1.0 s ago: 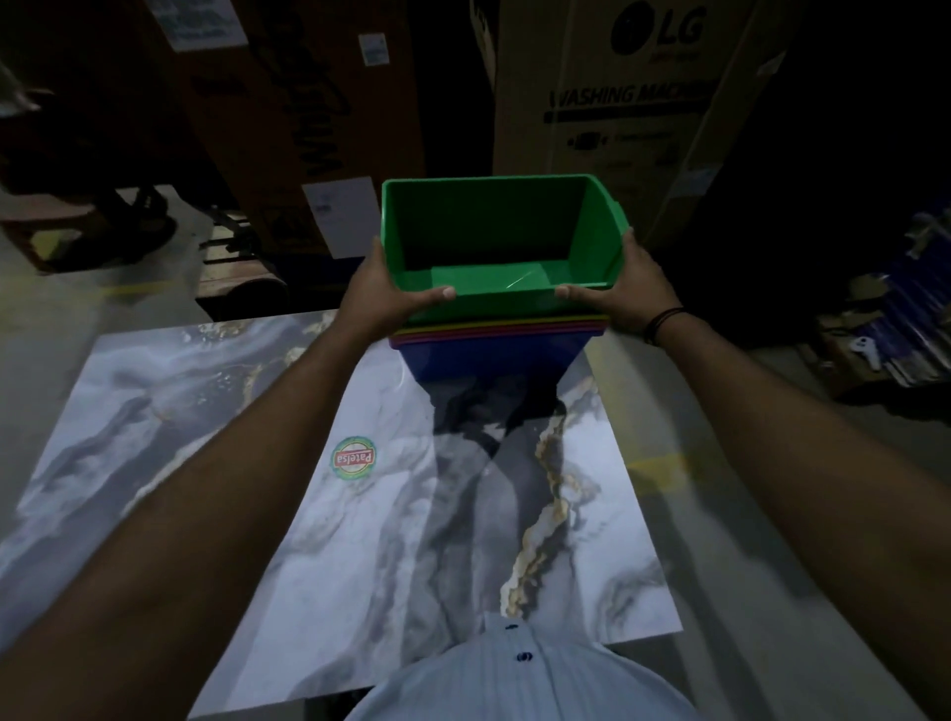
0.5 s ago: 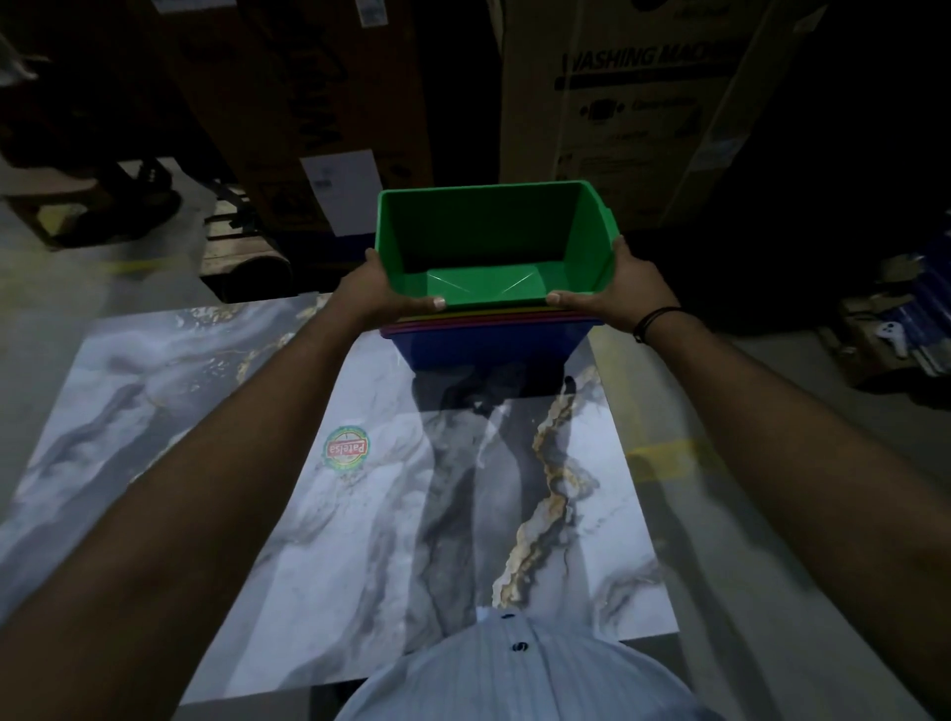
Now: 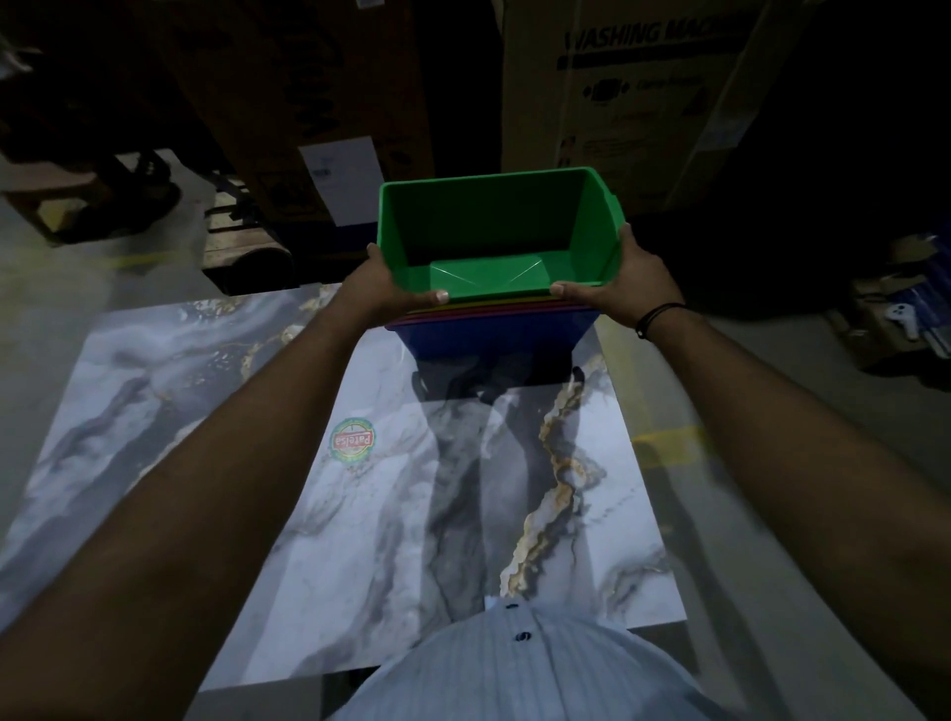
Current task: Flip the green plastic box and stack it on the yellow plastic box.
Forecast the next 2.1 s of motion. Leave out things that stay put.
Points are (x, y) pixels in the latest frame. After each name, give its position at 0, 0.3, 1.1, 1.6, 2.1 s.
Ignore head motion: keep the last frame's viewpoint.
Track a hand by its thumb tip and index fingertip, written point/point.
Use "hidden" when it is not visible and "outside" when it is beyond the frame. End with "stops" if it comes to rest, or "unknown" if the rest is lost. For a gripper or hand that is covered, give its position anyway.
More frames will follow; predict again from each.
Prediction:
left hand: (441, 296)/(396, 247) (445, 297)/(382, 249) (478, 329)/(439, 268) (477, 345)/(440, 270) (459, 356)/(440, 275)
right hand: (550, 283)/(613, 231) (551, 285)/(617, 229) (534, 333)/(573, 267) (539, 356)/(566, 271) (542, 363)/(569, 270)

